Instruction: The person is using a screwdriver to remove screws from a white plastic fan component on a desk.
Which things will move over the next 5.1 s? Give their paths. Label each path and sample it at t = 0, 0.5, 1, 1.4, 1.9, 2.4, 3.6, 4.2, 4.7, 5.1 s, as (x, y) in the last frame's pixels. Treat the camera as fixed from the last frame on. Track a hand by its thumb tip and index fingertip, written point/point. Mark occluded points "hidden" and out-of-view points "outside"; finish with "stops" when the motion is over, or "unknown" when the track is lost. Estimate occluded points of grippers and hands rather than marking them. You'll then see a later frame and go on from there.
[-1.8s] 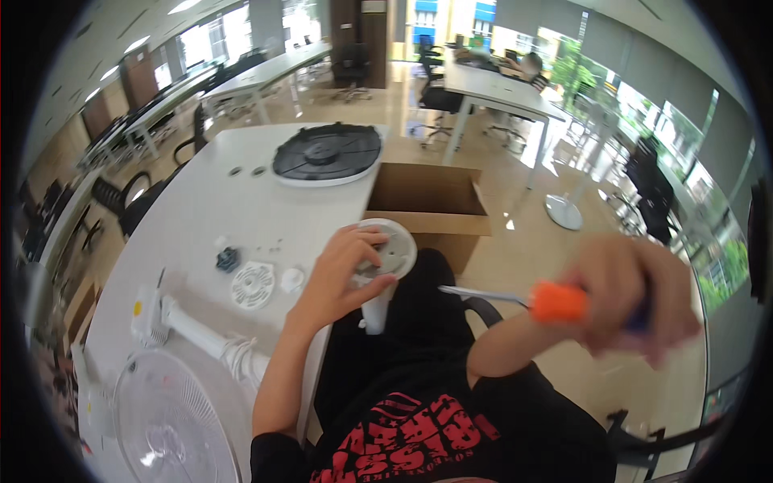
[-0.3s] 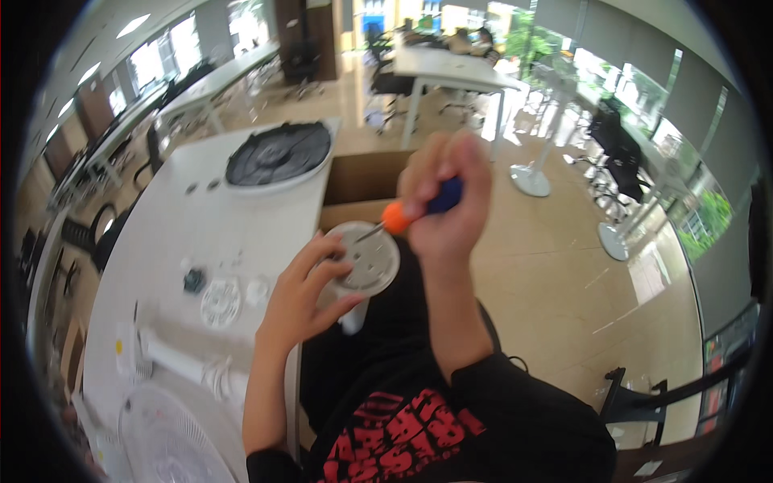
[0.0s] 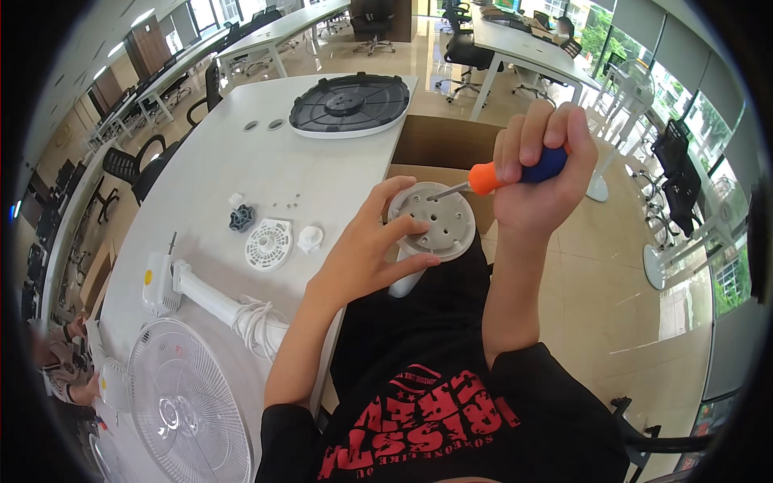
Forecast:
orange and blue screwdriver: (490, 176) (472, 171) (448, 140) (435, 139) (433, 139) (436, 137) (462, 165) (420, 150) (415, 156) (439, 154)
white fan pole with round flange: (422, 245) (423, 248) (424, 248) (421, 248) (415, 249) (404, 248) (410, 238) (410, 239) (405, 245) (399, 254)
left hand: (429, 262)/(422, 231) (430, 264)/(420, 233) (430, 263)/(421, 231) (427, 261)/(418, 229) (426, 258)/(417, 227) (433, 247)/(412, 219) (413, 233)/(404, 210) (413, 231)/(401, 208) (417, 236)/(402, 213) (418, 238)/(403, 213)
right hand: (582, 111)/(550, 143) (552, 96)/(523, 125) (474, 33)/(465, 73) (444, 27)/(438, 67) (458, 37)/(445, 62) (438, 36)/(436, 67) (527, 90)/(512, 88) (453, 46)/(414, 62) (432, 49)/(401, 80) (465, 56)/(434, 70)

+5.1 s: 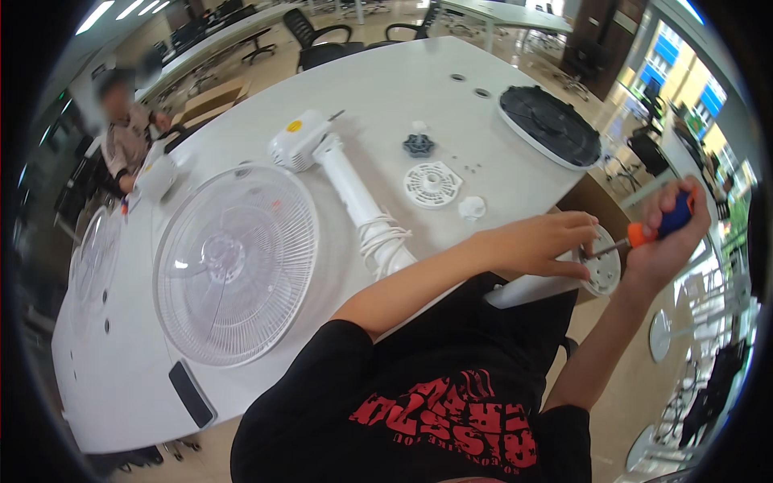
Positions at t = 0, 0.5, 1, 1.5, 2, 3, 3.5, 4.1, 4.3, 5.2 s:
orange and blue screwdriver: (638, 233) (681, 313) (619, 237) (538, 194) (520, 165) stops
white fan pole with round flange: (558, 279) (551, 275) (556, 286) (554, 286) (550, 283) (474, 204) (633, 220) (615, 250) (615, 250) (611, 219)
left hand: (582, 279)/(582, 252) (585, 293)/(588, 241) (572, 307)/(609, 240) (572, 300)/(604, 246) (573, 299)/(604, 246) (389, 116)/(408, 60) (573, 275)/(599, 203) (578, 282)/(602, 278) (581, 274)/(601, 270) (577, 270)/(586, 218)
right hand: (699, 190)/(680, 181) (721, 321)/(728, 295) (644, 257)/(619, 248) (562, 209)/(557, 200) (530, 188)/(542, 170) (488, 299)/(474, 233) (623, 242)/(610, 205) (616, 237)/(604, 231) (617, 235)/(603, 229) (588, 245)/(612, 227)

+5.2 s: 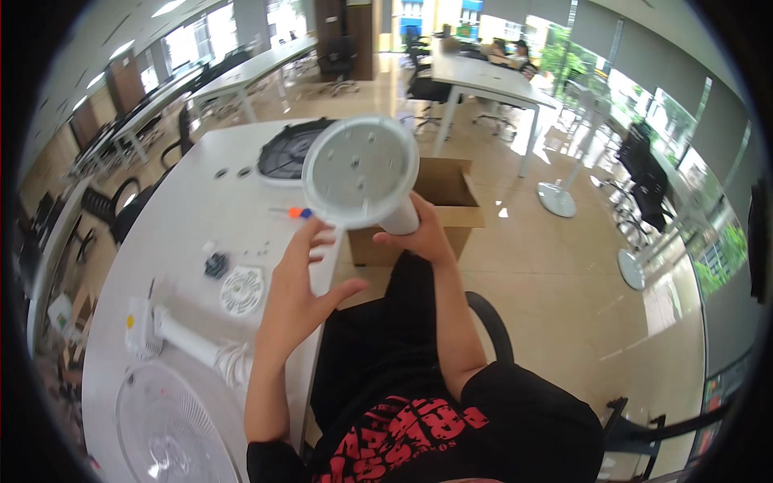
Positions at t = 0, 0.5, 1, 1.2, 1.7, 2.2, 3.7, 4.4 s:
white fan pole with round flange: (380, 197) (345, 235) (365, 264) (361, 269) (362, 273) (362, 287) (362, 280) (355, 290)
left hand: (361, 279)/(334, 233) (358, 301)/(309, 213) (374, 291)/(312, 188) (373, 275)/(314, 189) (381, 299)/(334, 197) (379, 303)/(348, 212) (253, 277)/(246, 248) (286, 297)/(292, 274)
right hand: (377, 236)/(388, 202) (354, 266)/(352, 227) (382, 298)/(356, 263) (388, 301)/(359, 265) (382, 302)/(347, 258) (379, 297)/(352, 259) (370, 289)/(347, 248) (358, 305)/(336, 266)

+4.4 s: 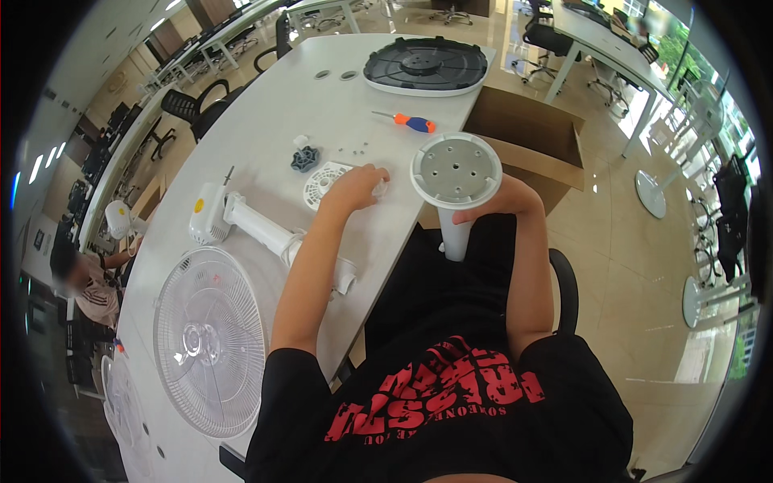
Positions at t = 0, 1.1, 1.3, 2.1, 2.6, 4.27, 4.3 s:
white fan pole with round flange: (455, 208) (458, 204) (461, 207) (461, 211) (460, 208) (527, 165) (527, 166)
white round plastic cap: (380, 187) (386, 169) (395, 167) stops
left hand: (373, 201)/(385, 180) (391, 180)/(389, 151) (393, 194)/(393, 156) (382, 203)/(384, 156) (384, 209)/(387, 167) (473, 226)/(474, 209) (476, 222)/(475, 207)
right hand: (455, 224)/(440, 178) (457, 218)/(443, 168) (463, 218)/(447, 166) (465, 228)/(452, 167) (466, 218)/(453, 160) (523, 183)/(520, 144) (523, 182)/(520, 146)

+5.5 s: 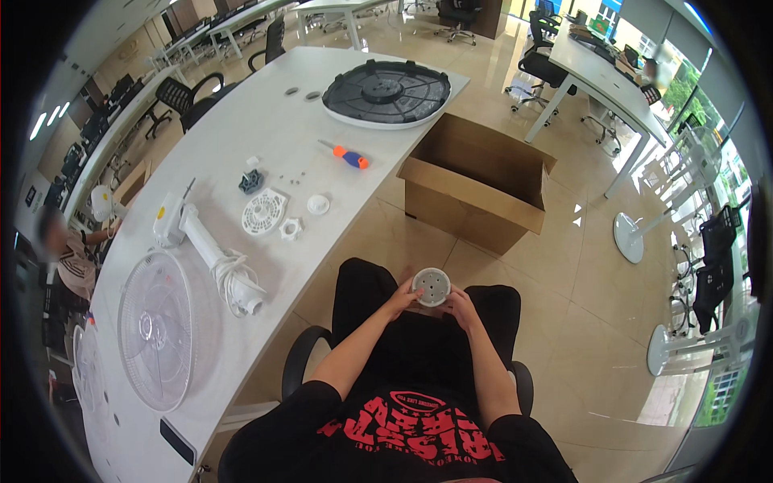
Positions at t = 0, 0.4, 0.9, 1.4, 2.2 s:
left hand: (424, 289)/(426, 280) (429, 291)/(429, 282) (429, 293)/(431, 281) (428, 292)/(426, 280) (423, 264)/(416, 252)
right hand: (446, 294)/(439, 283) (446, 292)/(443, 289) (444, 293)/(442, 290) (441, 295)/(443, 288) (443, 296)/(456, 289)

